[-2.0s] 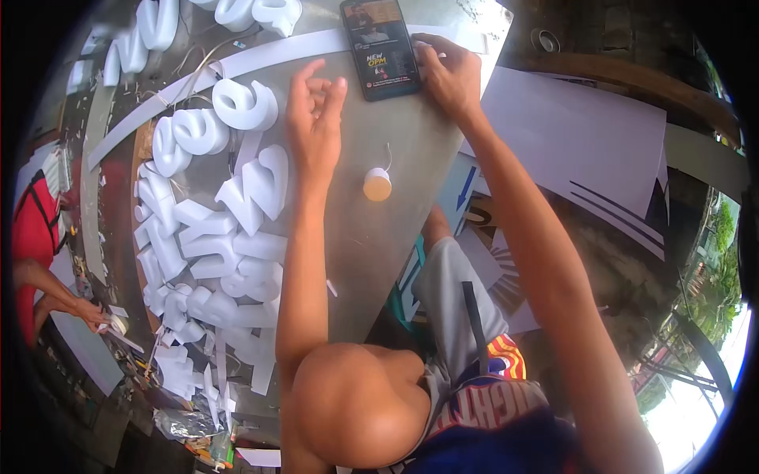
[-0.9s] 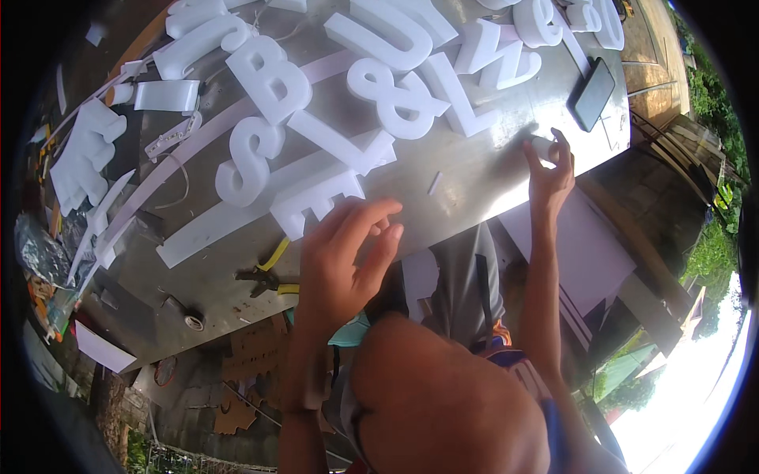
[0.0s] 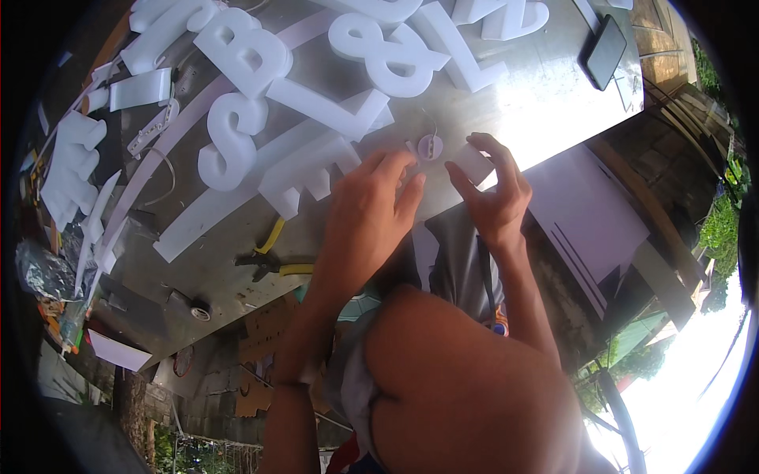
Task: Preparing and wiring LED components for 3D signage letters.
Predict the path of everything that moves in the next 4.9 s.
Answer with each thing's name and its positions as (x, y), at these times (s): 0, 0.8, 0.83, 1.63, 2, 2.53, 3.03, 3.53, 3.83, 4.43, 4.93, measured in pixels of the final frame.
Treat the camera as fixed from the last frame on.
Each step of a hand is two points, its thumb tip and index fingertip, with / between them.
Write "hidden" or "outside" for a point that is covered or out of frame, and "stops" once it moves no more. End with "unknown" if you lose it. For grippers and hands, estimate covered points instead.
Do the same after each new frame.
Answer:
small white cylinder with orange top: (473, 164) (475, 140) stops
small round LED disc with short white wires: (429, 147) (436, 137) (436, 137) (416, 175) (395, 208) (346, 194) (302, 186) (296, 194) (272, 190) (167, 284) (172, 317)
yellow-handled wire stripper: (273, 260) (273, 260) (273, 260) (273, 260) (273, 260) hidden hidden hidden hidden (278, 252) (296, 263)
left hand: (418, 177)/(409, 162) (428, 114)/(421, 116) (428, 115)/(422, 116) (402, 174)/(404, 161) (382, 196)/(384, 186) (334, 200)/(335, 187) (281, 209)/(291, 177) (313, 209)/(286, 158) (293, 209)/(269, 176) (178, 281)/(168, 274) (179, 318)/(169, 303)
right hand: (459, 165)/(473, 137) (460, 131)/(462, 113) (460, 132)/(462, 113) (428, 197)/(435, 171) (406, 224)/(411, 200) (379, 197)/(385, 172) (392, 172)/(379, 160) (357, 170)/(347, 156) (292, 175)/(288, 163) (299, 271)/(266, 250) (323, 286)/(293, 248)

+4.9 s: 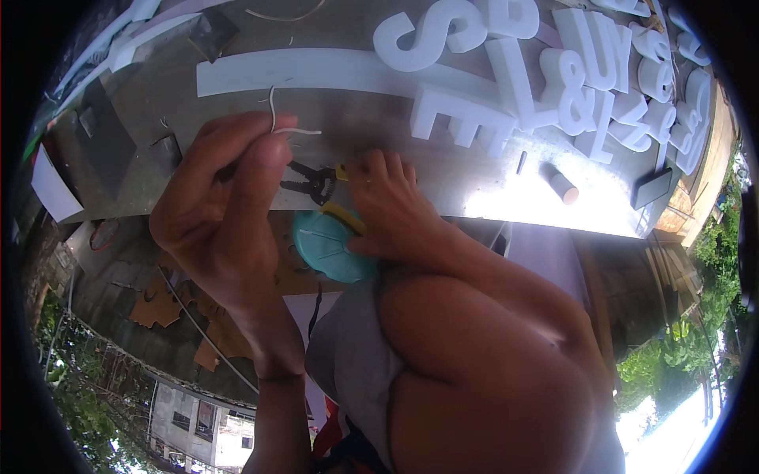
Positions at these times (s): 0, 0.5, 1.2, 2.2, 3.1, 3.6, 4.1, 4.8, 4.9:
small round LED disc with short white wires: (273, 130) (443, 165) (529, 145) (556, 167) (560, 170) (557, 182) (548, 183) (598, 183) (588, 144)
yellow-handled wire stripper: (328, 187) (538, 154) (550, 211) (547, 218) (553, 218) (553, 227) (555, 222) (599, 179) (611, 206)
left hand: (262, 145)/(261, 112) (414, 169)/(423, 107) (574, 169)/(559, 130) (589, 184)/(576, 163) (598, 193)/(574, 164) (598, 201)/(566, 181) (590, 193)/(569, 175) (599, 184)/(572, 174) (602, 175)/(569, 164)
right hand: (365, 225)/(358, 170) (530, 265)/(501, 127) (553, 309)/(507, 170) (549, 302)/(523, 184) (554, 304)/(526, 186) (554, 300)/(527, 193) (547, 284)/(533, 196) (562, 265)/(539, 197) (590, 273)/(582, 196)

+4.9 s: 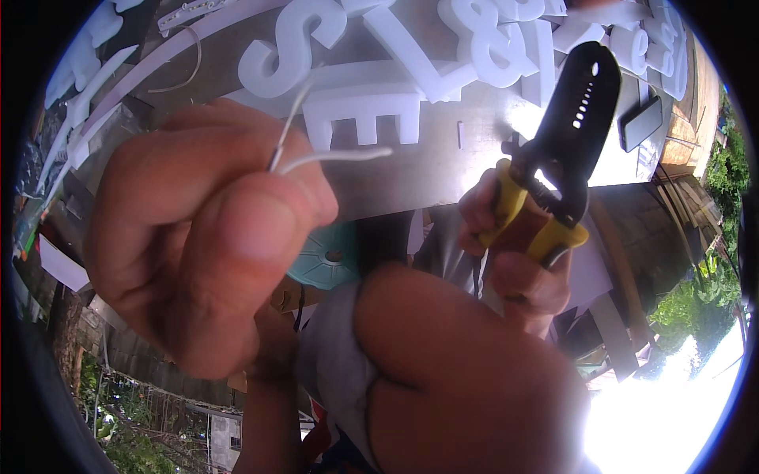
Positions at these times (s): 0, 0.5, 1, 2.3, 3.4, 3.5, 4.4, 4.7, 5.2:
small round LED disc with short white wires: (280, 166) (346, 182) (366, 191) (360, 180) (373, 183) (374, 183) (441, 127) (473, 125) (495, 131)
yellow-handled wire stripper: (548, 172) (515, 180) (518, 195) (511, 199) (510, 206) (510, 206) (535, 193) (455, 203) (456, 169)
left hand: (259, 226)/(287, 199) (410, 137)/(396, 98) (444, 153)/(422, 135) (452, 166)/(419, 113) (463, 167)/(426, 118) (466, 164)/(431, 113) (389, 133)/(386, 93) (418, 149)/(414, 110) (469, 144)/(471, 105)
right hand: (526, 270)/(492, 172) (491, 291)/(464, 168) (486, 290)/(456, 175) (488, 299)/(452, 187) (492, 289)/(455, 200) (491, 286)/(455, 201) (508, 236)/(529, 172) (453, 232)/(480, 179) (444, 196)/(465, 141)

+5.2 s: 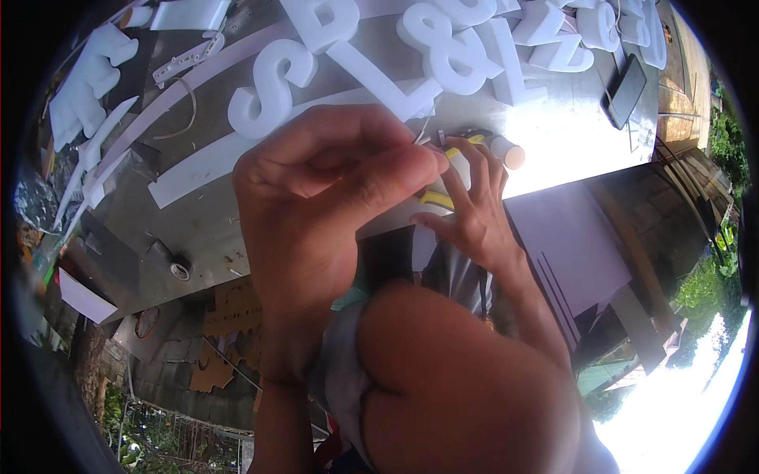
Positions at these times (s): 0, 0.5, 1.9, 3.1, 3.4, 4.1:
small round LED disc with short white wires: (420, 140) (466, 160) (472, 90) (200, 212) (233, 221) (216, 212)
curved piece of clear two-core wire: (193, 111) (193, 111) (193, 111) (193, 111) (180, 131) (295, 111)
left hand: (394, 158)/(394, 121) (459, 178)/(455, 164) (488, 97)/(484, 90) (215, 185)/(217, 174) (234, 199)/(235, 197) (257, 90)/(234, 64)
right hand: (427, 209)/(436, 151) (505, 185)/(495, 150) (617, 115)/(616, 110) (231, 138)/(222, 130) (190, 125)/(184, 117) (325, 124)/(338, 98)

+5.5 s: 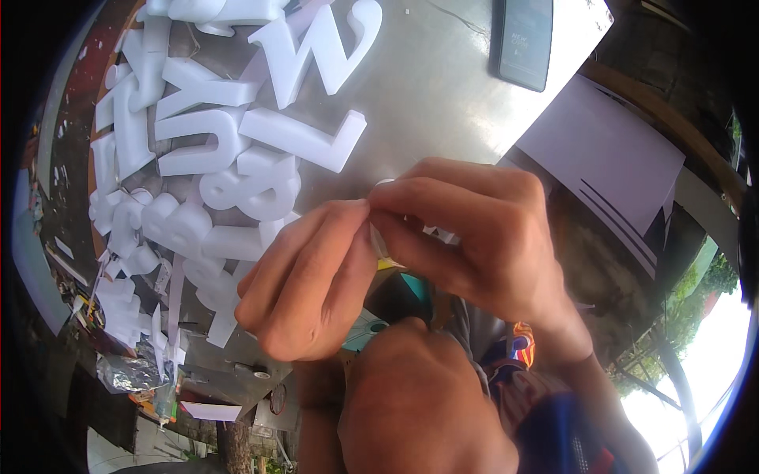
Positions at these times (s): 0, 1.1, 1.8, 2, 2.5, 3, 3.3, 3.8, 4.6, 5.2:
curved piece of clear two-core wire: (379, 243) (283, 397) (282, 457) (275, 466) (275, 465) hidden hidden hidden (344, 390) (329, 419)
left hand: (350, 219)/(348, 202) (258, 338)/(238, 335) (253, 394)/(232, 367) (249, 409)/(222, 377) (256, 415)/(222, 393) (256, 365)/(239, 360) (266, 326)/(250, 331) (283, 295)/(263, 297) (279, 314)/(269, 315) (294, 342)/(269, 332)
right hand: (399, 222)/(394, 207) (268, 352)/(276, 327) (248, 398)/(244, 385) (244, 411)/(240, 400) (257, 412)/(245, 396) (278, 380)/(260, 375) (301, 353)/(305, 344) (312, 316)/(306, 309) (312, 314)/(300, 306) (288, 343)/(290, 329)

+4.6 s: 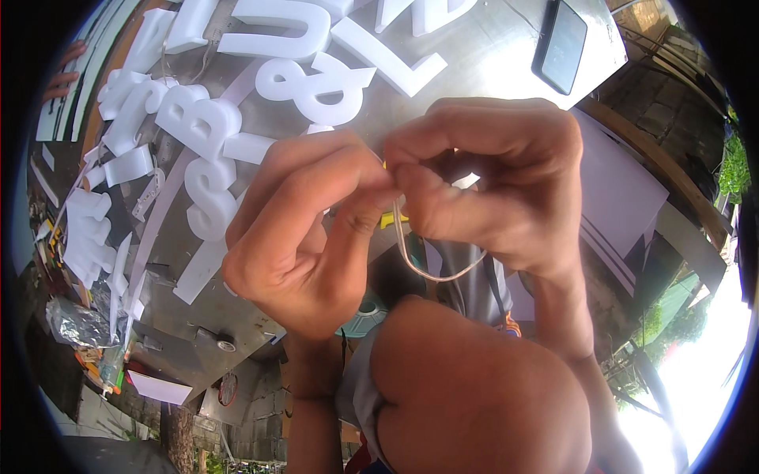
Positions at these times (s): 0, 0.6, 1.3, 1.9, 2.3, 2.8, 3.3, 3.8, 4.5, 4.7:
curved piece of clear two-core wire: (439, 278) (442, 302) (408, 287) (414, 299) (426, 267) (436, 283) (431, 282) (397, 282) (332, 281) (316, 282)
left hand: (360, 177)/(363, 160) (398, 191)/(375, 164) (354, 202)/(336, 179) (374, 190)/(369, 179) (377, 180)/(363, 163) (391, 174)/(381, 160) (380, 227)/(350, 179) (347, 249)/(320, 226) (294, 332)/(252, 274) (233, 270)/(230, 177)
right hand: (414, 175)/(403, 162) (411, 172)/(403, 167) (380, 190)/(374, 171) (407, 187)/(390, 168) (414, 176)/(410, 164) (441, 172)/(435, 156) (459, 139)/(445, 129) (385, 246)/(381, 204) (499, 133)/(423, 152) (434, 186)/(378, 172)

